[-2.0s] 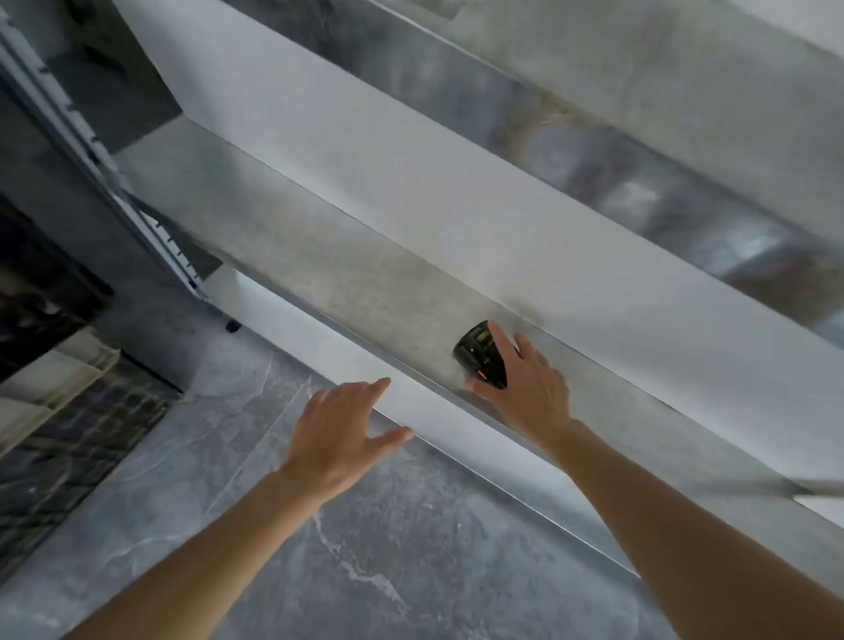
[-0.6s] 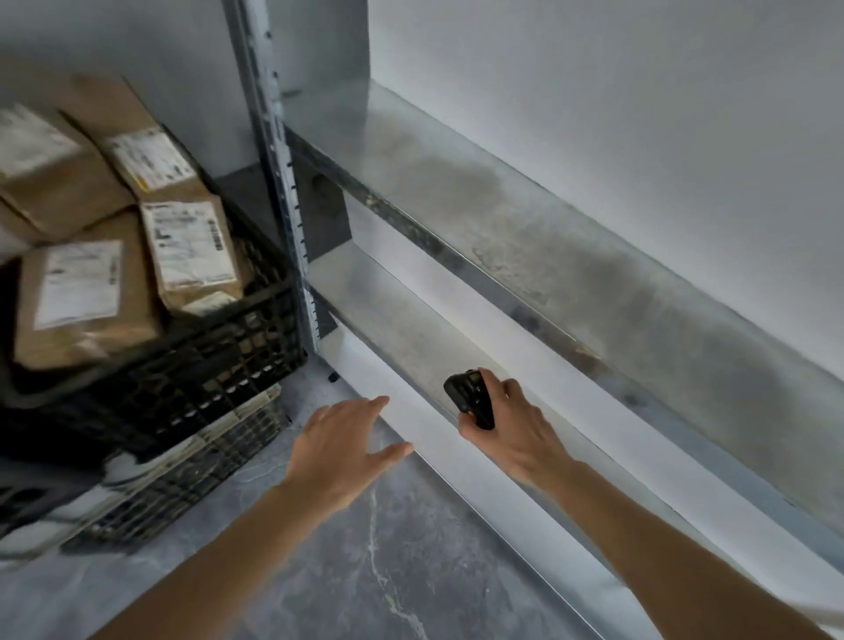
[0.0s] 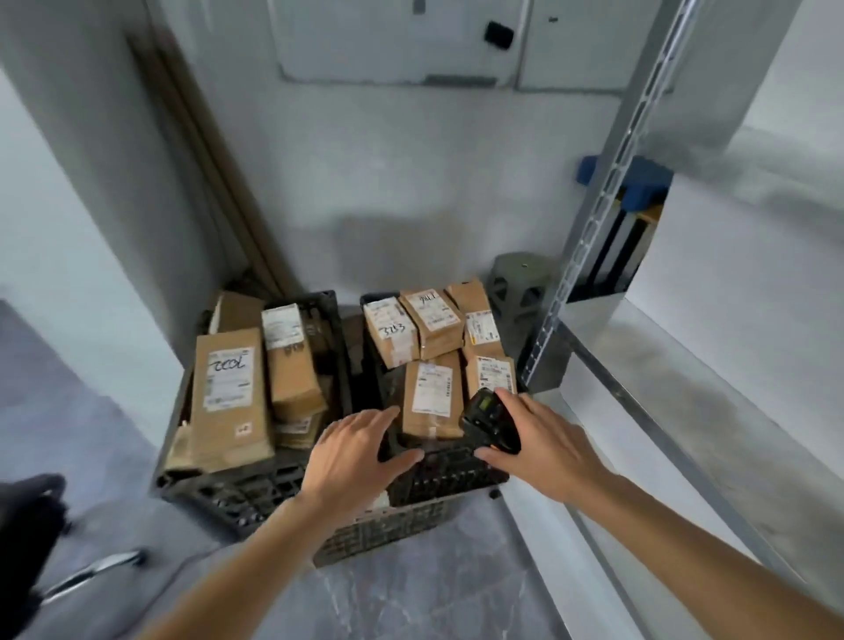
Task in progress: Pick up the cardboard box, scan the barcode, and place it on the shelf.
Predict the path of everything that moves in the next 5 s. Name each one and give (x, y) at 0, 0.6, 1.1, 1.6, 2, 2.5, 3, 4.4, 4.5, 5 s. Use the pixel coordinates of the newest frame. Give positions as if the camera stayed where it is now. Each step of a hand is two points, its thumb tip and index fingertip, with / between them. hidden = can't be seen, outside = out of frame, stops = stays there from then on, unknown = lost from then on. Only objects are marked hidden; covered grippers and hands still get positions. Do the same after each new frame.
black handheld barcode scanner: (489, 420) (245, 309) (241, 380) (241, 412) (234, 415) (185, 382) (176, 175) hidden hidden hidden
cardboard box marked 7022: (231, 399) (231, 399) (231, 399) (231, 399) (227, 393) (174, 336) (181, 147) outside outside hidden
left hand: (427, 445)/(402, 395) (118, 342)/(95, 306) (154, 415)/(134, 388) (194, 434)/(180, 411) (186, 437)/(179, 417) (110, 406)/(100, 370) (47, 210)/(46, 163) unknown
right hand: (473, 447)/(494, 381) (225, 340)/(259, 272) (223, 406)/(247, 354) (229, 441)/(244, 396) (212, 445)/(237, 397) (157, 419)/(183, 364) (123, 224)/(172, 159) unknown

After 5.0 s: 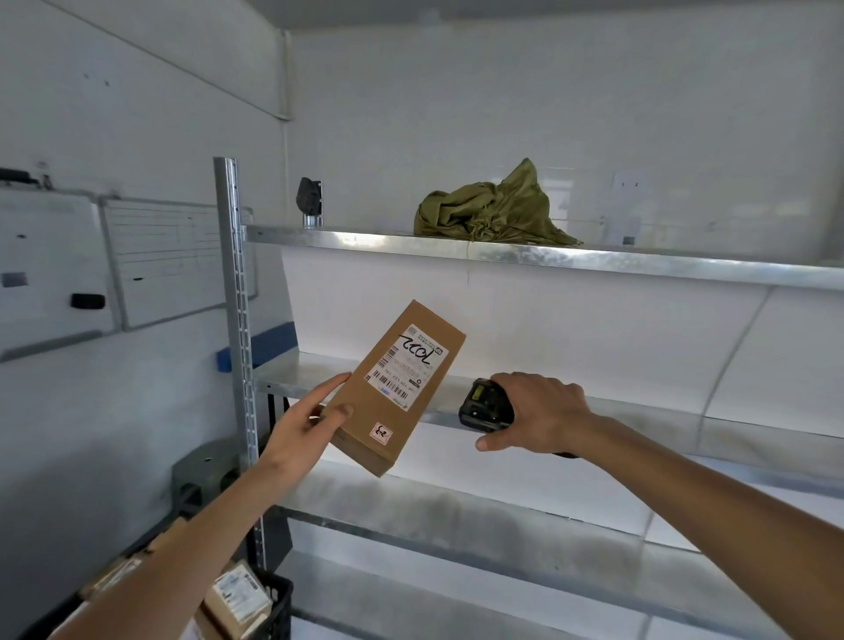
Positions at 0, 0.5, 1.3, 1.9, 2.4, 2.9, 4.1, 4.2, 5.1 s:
black handheld barcode scanner: (487, 406) (485, 402) (478, 401) (475, 398) (431, 395) (329, 385) (299, 364) (299, 362) (301, 357)
cardboard box marked 7022: (394, 387) (394, 384) (400, 383) (399, 379) (375, 372) (303, 365) (282, 352) (282, 349) (277, 343)
left hand: (350, 402)/(351, 371) (348, 402)/(347, 372) (356, 399)/(355, 370) (355, 394)/(354, 367) (332, 389)/(331, 361) (274, 386)/(272, 364) (275, 373)/(276, 353) (275, 369)/(276, 352) (269, 357)/(265, 342)
right hand: (474, 440)/(492, 399) (469, 435)/(490, 392) (461, 440)/(490, 397) (465, 431)/(486, 393) (412, 435)/(437, 383) (315, 417)/(328, 364) (291, 376)/(304, 358) stops

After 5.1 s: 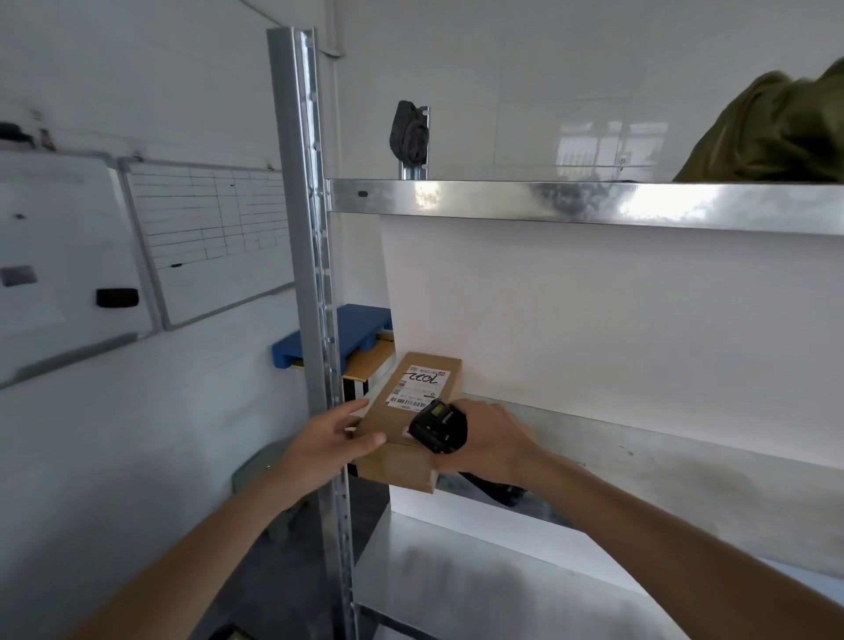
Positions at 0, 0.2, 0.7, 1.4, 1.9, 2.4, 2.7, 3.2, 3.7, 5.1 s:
black handheld barcode scanner: (439, 428) (442, 429) outside outside outside outside outside outside outside outside
left hand: (387, 436)/(369, 395) (374, 444)/(353, 399) outside outside outside outside outside outside outside outside
right hand: (429, 459)/(443, 417) (431, 468)/(440, 412) outside/(137, 589) outside outside outside outside outside outside outside

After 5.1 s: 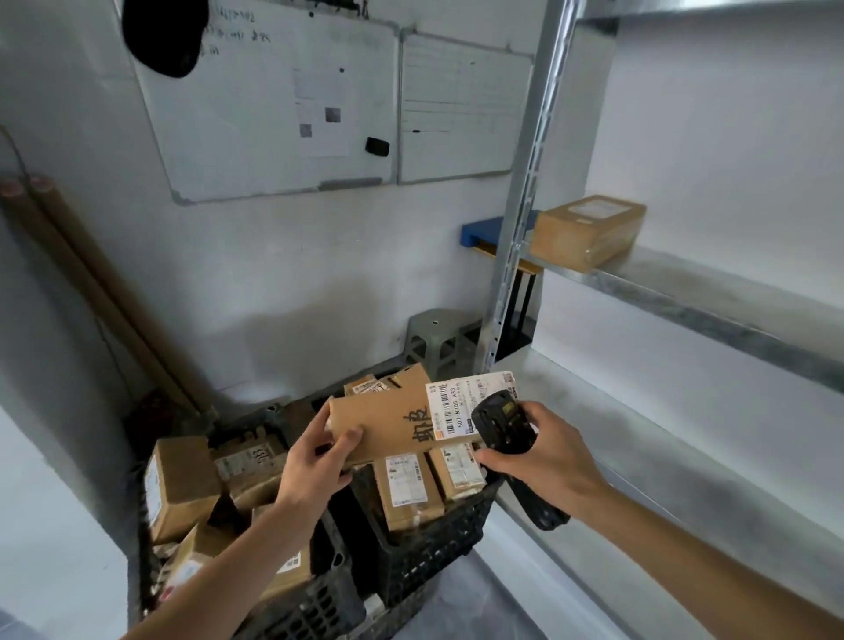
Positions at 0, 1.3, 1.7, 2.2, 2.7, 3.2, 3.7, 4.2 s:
black handheld barcode scanner: (504, 424) outside outside outside outside (807, 414) (741, 302) (679, 287)
long narrow cardboard box with printed characters: (419, 417) (696, 465) (753, 483) (783, 481) (769, 416) (753, 327) (726, 248) (665, 260)
left hand: (360, 429)/(335, 398) (588, 423)/(558, 369) (641, 436)/(595, 370) (677, 442)/(628, 363) (679, 398)/(631, 351) (709, 352)/(652, 325) (713, 268)/(674, 261) (640, 270)/(631, 264)
right hand: (476, 457)/(501, 421) outside outside outside outside (755, 481)/(791, 339) (700, 341)/(737, 254) (648, 314)/(673, 266)

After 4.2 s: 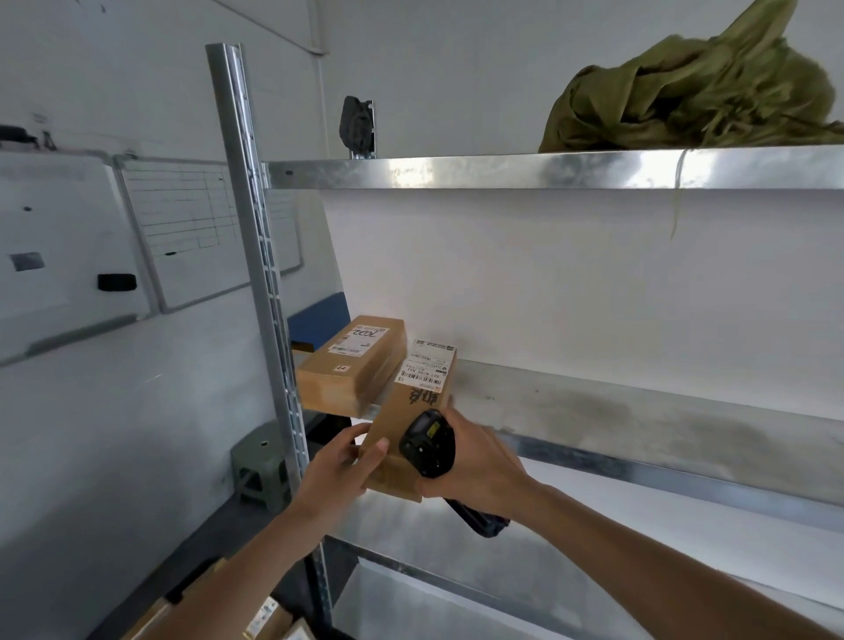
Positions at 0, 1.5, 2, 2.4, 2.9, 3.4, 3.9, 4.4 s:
black handheld barcode scanner: (429, 443) (422, 382) (393, 399) (146, 506) outside outside outside outside
long narrow cardboard box with printed characters: (413, 409) (406, 371) stops
left hand: (389, 439)/(384, 426) (378, 373)/(369, 370) (325, 394)/(318, 376) (43, 559)/(34, 509) outside outside outside outside
right hand: (408, 488)/(419, 417) (407, 417)/(417, 369) (377, 447)/(391, 376) (115, 581)/(156, 492) outside outside outside outside

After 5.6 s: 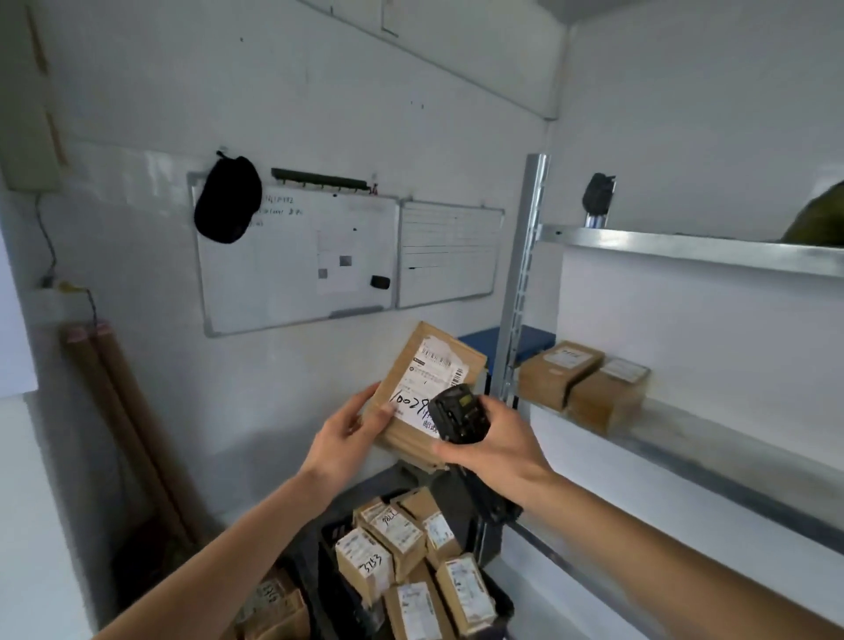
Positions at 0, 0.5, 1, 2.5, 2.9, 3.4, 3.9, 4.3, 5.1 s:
black handheld barcode scanner: (458, 416) (676, 451) outside outside (797, 470) (732, 434) (717, 411) (713, 403) (745, 397)
flat cardboard box marked 100291: (423, 393) (596, 402) (777, 424) (766, 447) (744, 449) (696, 427) (678, 413) (677, 408) (698, 399)
left hand: (391, 401)/(386, 383) (554, 405)/(544, 376) (725, 412)/(720, 376) (731, 437)/(701, 417) (723, 456)/(700, 434) (679, 425)/(677, 412) (664, 401)/(662, 400) (661, 394)/(658, 398) (682, 378)/(672, 376)
right hand: (429, 446)/(454, 411) (659, 507)/(666, 445) outside (842, 555)/(821, 451) (786, 510)/(778, 461) (719, 454)/(727, 431) (702, 429)/(713, 412) (701, 421)/(712, 406) (733, 424)/(741, 396)

